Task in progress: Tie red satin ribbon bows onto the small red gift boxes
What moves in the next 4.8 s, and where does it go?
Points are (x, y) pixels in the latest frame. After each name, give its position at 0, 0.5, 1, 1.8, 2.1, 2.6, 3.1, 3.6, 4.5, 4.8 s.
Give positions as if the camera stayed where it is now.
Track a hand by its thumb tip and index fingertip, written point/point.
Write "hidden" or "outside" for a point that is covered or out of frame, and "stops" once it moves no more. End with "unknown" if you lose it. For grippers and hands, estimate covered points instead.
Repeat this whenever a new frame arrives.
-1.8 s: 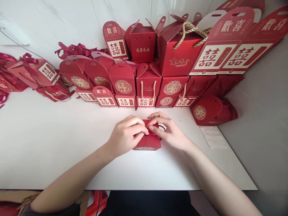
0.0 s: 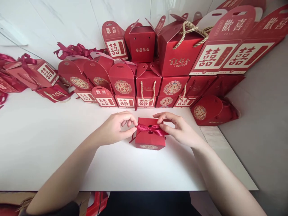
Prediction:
left hand: (136, 129)/(136, 128) (143, 132)/(148, 134) (138, 128)/(142, 128) (142, 125)/(145, 126) (150, 132)/(151, 132) (149, 134)/(150, 134) (148, 132)/(148, 132) stops
right hand: (162, 125)/(160, 126) (158, 120)/(156, 123) (157, 134)/(146, 130) (161, 122)/(155, 125) (157, 128)/(155, 131) (156, 130)/(160, 133) (156, 124)/(159, 127) (155, 128)/(157, 132) (156, 121)/(160, 127) (156, 120)/(159, 126)

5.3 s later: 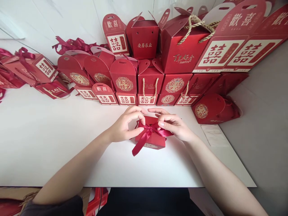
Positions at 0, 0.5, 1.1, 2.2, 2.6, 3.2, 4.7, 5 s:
left hand: (142, 128)/(144, 126) (137, 127)/(145, 126) (134, 125)/(147, 130) (144, 124)/(141, 132) (145, 121)/(140, 131) (146, 131)/(142, 135) (143, 123)/(131, 129) (140, 120)/(131, 128)
right hand: (159, 124)/(160, 131) (157, 118)/(159, 127) (158, 117)/(160, 127) (159, 133)/(165, 133) (162, 127)/(168, 135) (160, 125)/(159, 127) (159, 126)/(163, 132) (160, 124)/(163, 130)

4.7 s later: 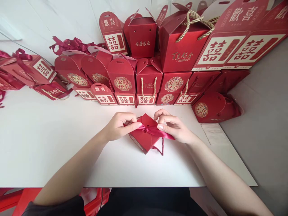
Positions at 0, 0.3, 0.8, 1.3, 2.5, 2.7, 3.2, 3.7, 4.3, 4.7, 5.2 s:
small red gift box with gold emblem: (146, 133) (146, 132) (148, 131) (147, 131) (145, 126) (142, 126) (139, 124) (140, 127) (144, 133) stops
red satin ribbon bow: (146, 129) (147, 127) (149, 126) (148, 125) (144, 118) (139, 121) (145, 116) (142, 121) (146, 127) (145, 128) (141, 129)
left hand: (142, 124)/(130, 130) (139, 120)/(130, 128) (139, 119)/(131, 126) (140, 120)/(133, 131) (139, 113)/(131, 122) (137, 112)/(129, 122) (140, 117)/(127, 121) (143, 122)/(136, 123) (147, 130)/(136, 129) (140, 126)/(131, 126) (127, 118)/(122, 125)
right hand: (158, 126)/(162, 132) (159, 124)/(162, 130) (162, 118)/(164, 124) (163, 115)/(164, 118) (163, 112)/(163, 113) (146, 128)/(144, 123) (137, 139)/(133, 139) (152, 151)/(151, 153) (152, 119)/(153, 123) (152, 127)/(160, 136) (154, 124)/(151, 130)

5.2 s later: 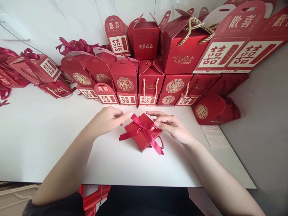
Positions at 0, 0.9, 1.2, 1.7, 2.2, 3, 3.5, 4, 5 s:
small red gift box with gold emblem: (144, 132) (147, 129) (146, 129) (148, 130) (148, 132) (150, 130) (150, 131) (148, 132) (150, 133)
red satin ribbon bow: (142, 128) (147, 125) (148, 125) (148, 127) (148, 126) (151, 125) (150, 126) stops
left hand: (129, 117)/(124, 124) (134, 131)/(127, 136) (133, 132)/(126, 137) (132, 142)/(128, 144) (145, 121)/(145, 119) (146, 131)/(143, 128) (145, 126)/(135, 135) (138, 143)/(128, 150) (145, 130)/(134, 129)
right hand: (155, 123)/(151, 130) (156, 120)/(160, 130) (156, 119)/(163, 129) (155, 113)/(156, 123) (154, 114)/(158, 126) (155, 117)/(156, 127) (155, 116)/(159, 128) (155, 115)/(157, 127) (157, 122)/(164, 128)

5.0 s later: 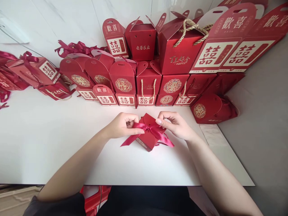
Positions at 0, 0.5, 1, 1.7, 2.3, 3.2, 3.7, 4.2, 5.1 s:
small red gift box with gold emblem: (149, 133) (148, 132) (143, 135) (137, 135) (134, 132) (136, 139) (135, 138) (135, 138) (138, 149)
red satin ribbon bow: (148, 128) (145, 127) (141, 131) (136, 129) (132, 127) (133, 134) (134, 134) (133, 133) (137, 142)
left hand: (144, 130)/(133, 130) (145, 135)/(132, 129) (136, 130)/(125, 132) (134, 122)/(126, 127) (133, 120)/(123, 126) (135, 138)/(131, 129) (135, 138)/(128, 130) (136, 138)/(130, 132) (142, 134)/(140, 110)
right hand: (156, 122)/(162, 128) (157, 121)/(163, 127) (164, 116)/(165, 124) (152, 134)/(160, 141) (156, 134)/(168, 140) (154, 114)/(153, 116) (149, 122)/(149, 130) (151, 121)/(150, 129) (165, 105)/(159, 111)

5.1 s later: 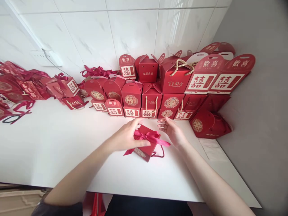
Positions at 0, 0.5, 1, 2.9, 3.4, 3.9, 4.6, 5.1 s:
small red gift box with gold emblem: (145, 143) (134, 149) hidden (32, 98) stops
red satin ribbon bow: (145, 136) (133, 145) hidden (32, 89) stops
length of red satin ribbon: hidden hidden hidden hidden hidden hidden (171, 97) (183, 107)
left hand: (146, 140)/(145, 120) (129, 162)/(141, 135) unknown
right hand: (166, 117)/(161, 122) (161, 124)/(160, 128) (160, 124)/(159, 127) (165, 124)/(163, 120) (164, 125)/(162, 123) (160, 121)/(158, 116) (178, 87)/(170, 93) (206, 78)/(199, 79)

